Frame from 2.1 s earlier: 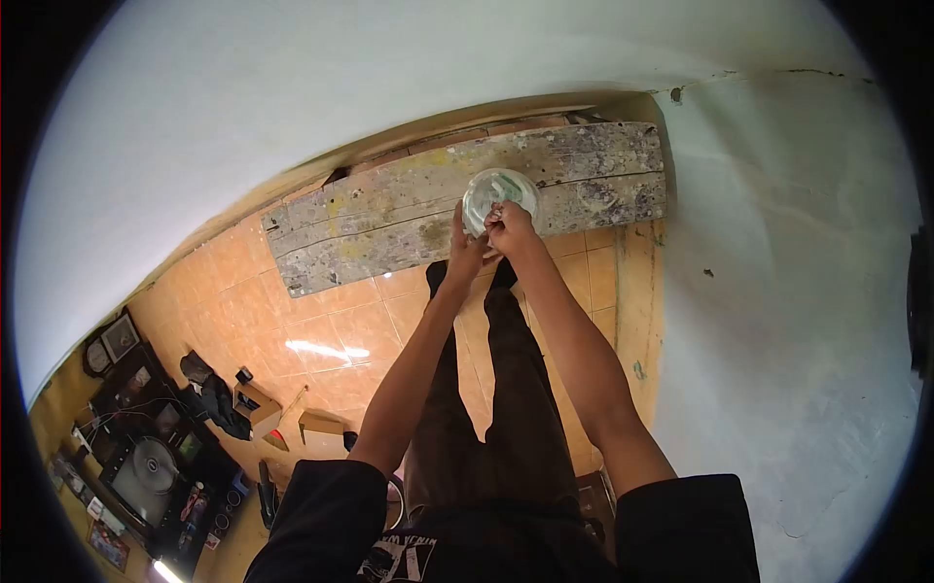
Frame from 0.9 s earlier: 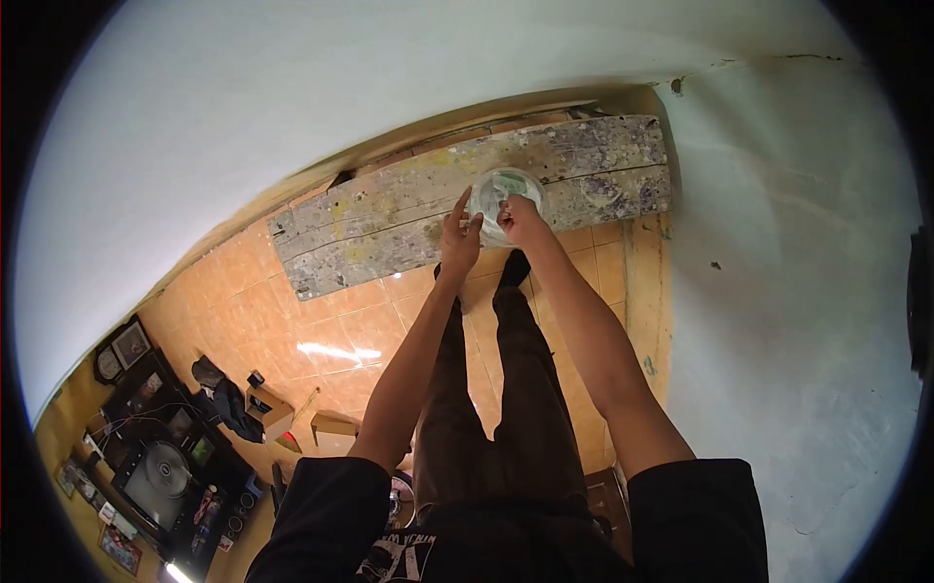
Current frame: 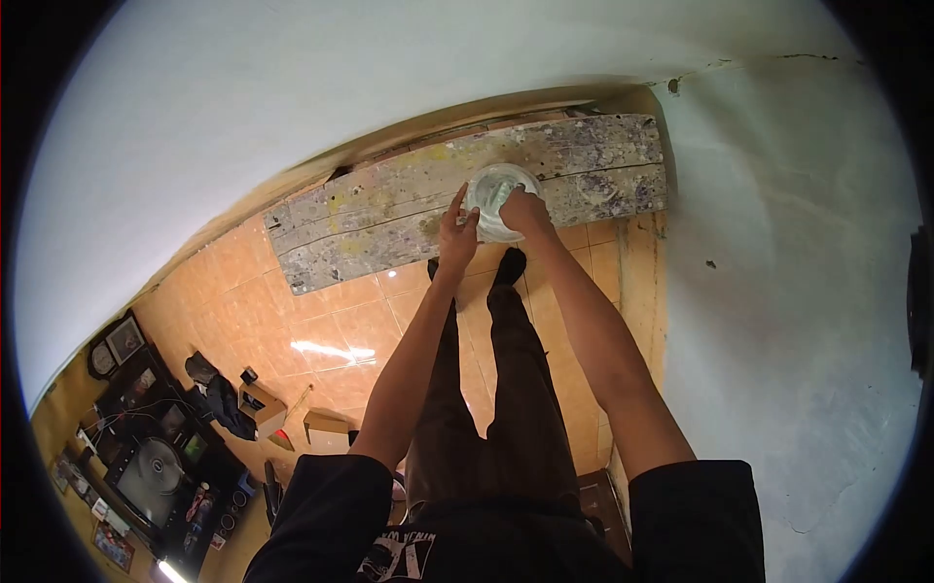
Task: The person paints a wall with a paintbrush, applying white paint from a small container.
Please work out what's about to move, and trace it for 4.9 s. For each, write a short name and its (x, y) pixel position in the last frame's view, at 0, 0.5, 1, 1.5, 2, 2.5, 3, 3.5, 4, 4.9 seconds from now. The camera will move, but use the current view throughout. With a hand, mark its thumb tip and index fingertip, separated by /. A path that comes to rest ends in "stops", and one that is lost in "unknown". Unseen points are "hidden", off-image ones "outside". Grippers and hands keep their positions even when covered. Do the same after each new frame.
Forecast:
wide green paintbrush: (505, 195) (504, 190) (498, 189) (497, 186) (496, 187) (501, 186) (494, 189) (507, 188) (529, 219) (529, 234)
left hand: (479, 211)/(468, 184) (479, 210)/(467, 184) (479, 207)/(466, 182) (479, 207)/(466, 181) (481, 208)/(467, 183) (480, 210)/(467, 185) (482, 211)/(467, 184) (481, 211)/(467, 186) (473, 208)/(458, 193) (479, 234)/(474, 220)
right hand: (506, 206)/(516, 195) (501, 189)/(513, 192) (499, 201)/(505, 186) (509, 190)/(509, 189) (507, 188)/(507, 187) (510, 194)/(511, 193) (501, 193)/(502, 195) (516, 195)/(518, 193) (533, 247)/(553, 238) (525, 263)/(536, 255)

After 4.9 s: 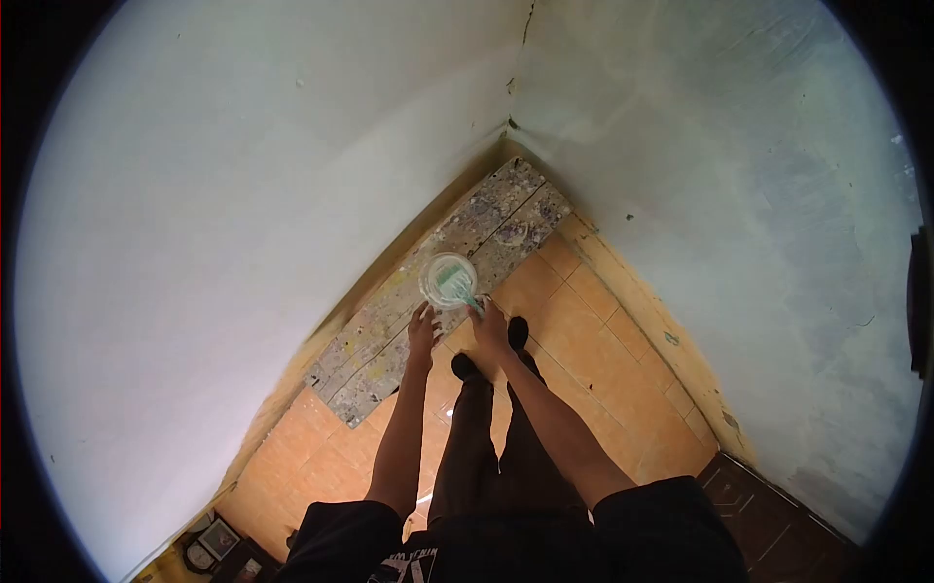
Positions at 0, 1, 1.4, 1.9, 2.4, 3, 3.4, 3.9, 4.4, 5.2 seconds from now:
wide green paintbrush: (461, 289) (457, 292) (474, 290) (628, 317) (871, 381) hidden hidden hidden hidden hidden
left hand: (431, 307)/(429, 302) (428, 304)/(431, 298) (446, 311)/(452, 304) (569, 362)/(576, 344) (779, 382)/(777, 361) (852, 421)/(850, 408) (847, 407)/(845, 396) (814, 397)/(808, 387) unknown
right hand: (468, 307)/(477, 299) (464, 308)/(472, 300) (482, 317)/(491, 308) (621, 372)/(615, 357) (846, 429)/(836, 407) unknown

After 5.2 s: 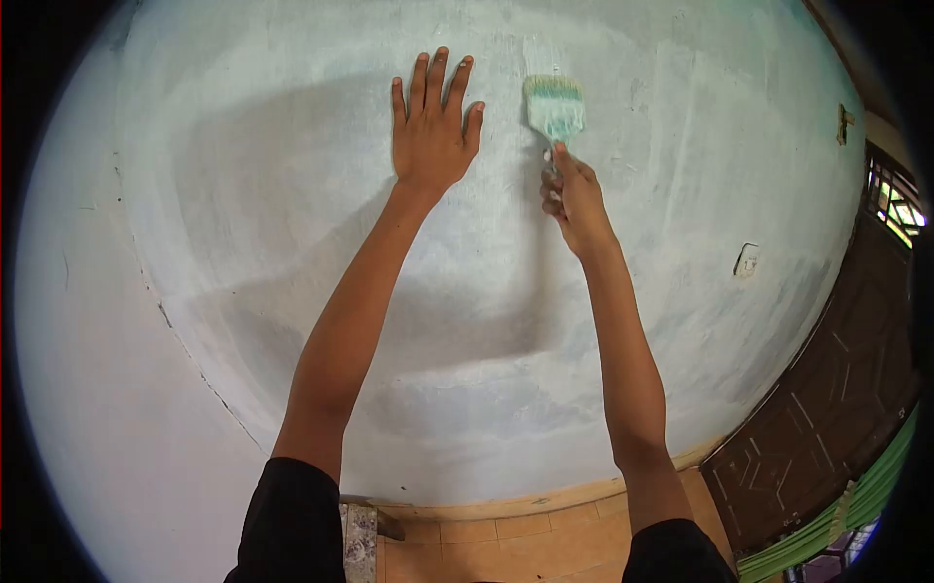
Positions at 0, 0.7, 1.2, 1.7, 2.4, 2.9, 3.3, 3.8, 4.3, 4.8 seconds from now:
wide green paintbrush: (556, 117) (563, 113) (555, 144) (554, 128) (556, 117) (556, 155) (559, 151) (566, 131) (553, 139) (559, 142)
right hand: (559, 143)/(547, 166) (568, 140)/(556, 163) (557, 163)/(542, 191) (560, 153)/(547, 178) (564, 140)/(552, 169) (562, 180)/(550, 209) (566, 177)/(554, 201) (570, 157)/(553, 184) (561, 166)/(547, 197) (563, 171)/(552, 197)

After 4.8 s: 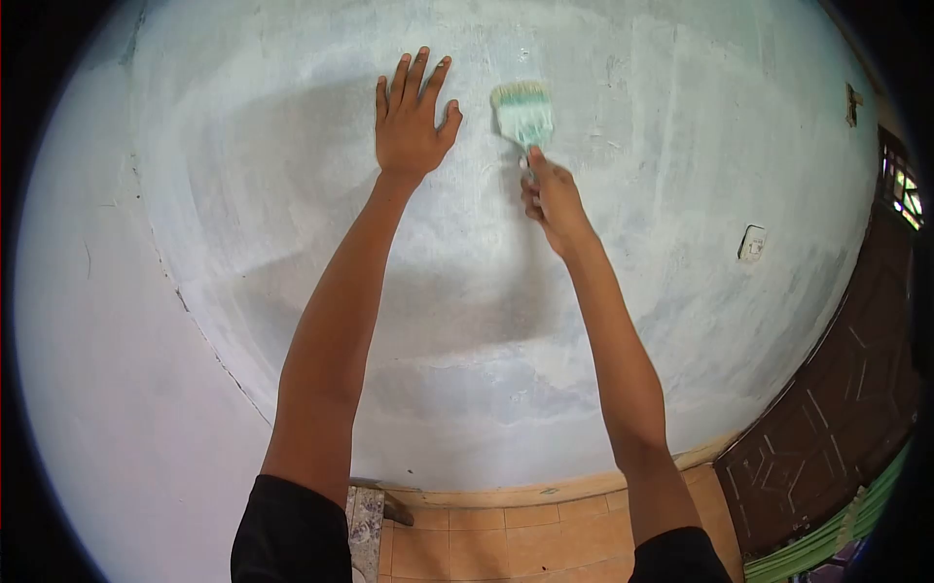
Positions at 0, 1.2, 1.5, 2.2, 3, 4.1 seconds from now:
wide green paintbrush: (527, 121) (570, 56) (567, 67) (574, 57) (578, 100) (522, 152)
right hand: (533, 149)/(525, 174) (572, 79)/(570, 92) (573, 89)/(560, 112) (578, 82)/(564, 104) (585, 125)/(572, 149) (526, 178)/(518, 206)

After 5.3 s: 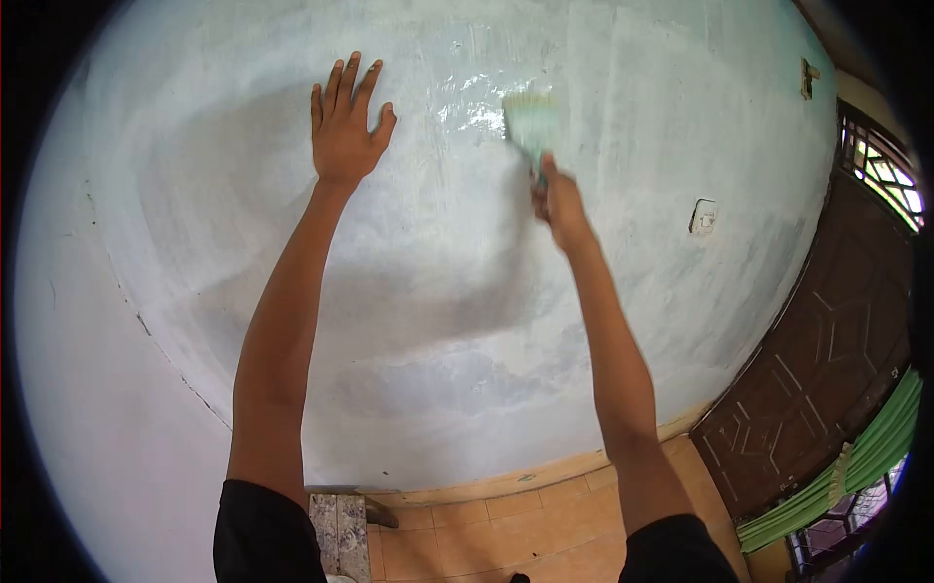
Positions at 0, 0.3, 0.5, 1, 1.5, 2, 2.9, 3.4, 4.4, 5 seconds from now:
wide green paintbrush: (534, 131) (554, 110) (550, 72) (555, 80) (551, 150) (563, 158) (547, 89) (539, 130) (522, 50) (550, 48)
right hand: (544, 153)/(530, 179) (563, 136)/(546, 160) (559, 94)/(546, 122) (565, 104)/(552, 133) (566, 165)/(554, 200) (571, 182)/(560, 214) (561, 114)/(549, 142) (555, 148)/(539, 176) (531, 75)/(516, 101) (557, 69)/(548, 91)

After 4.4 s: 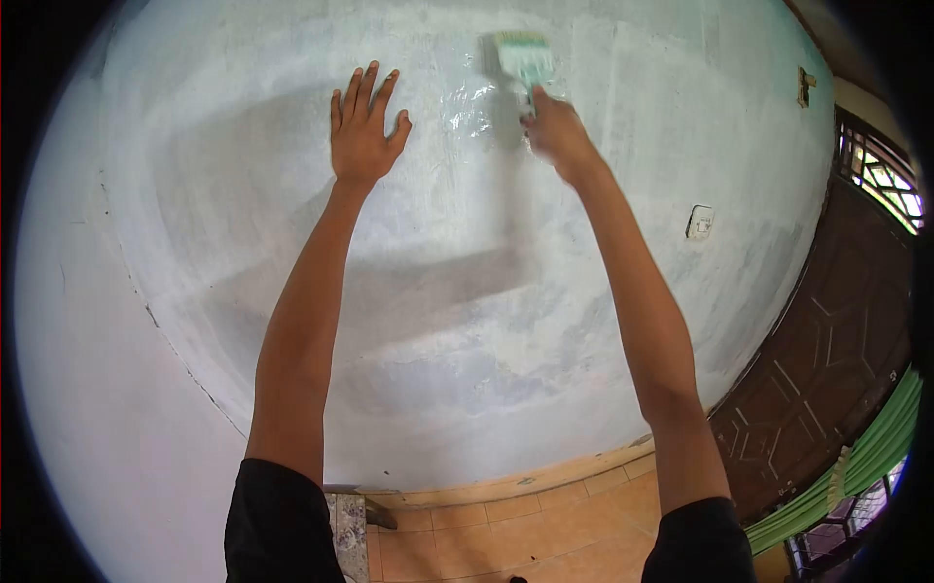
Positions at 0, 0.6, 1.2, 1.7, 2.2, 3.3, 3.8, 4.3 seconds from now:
wide green paintbrush: (528, 64) (554, 62) (579, 67) (577, 159) (563, 162) (551, 76) (532, 80) (566, 87)
right hand: (536, 88)/(522, 111) (560, 81)/(551, 102) (589, 84)/(575, 104) (583, 181)/(576, 205) (570, 184)/(559, 209) (555, 96)/(547, 118) (541, 98)/(536, 124) (579, 105)/(573, 131)

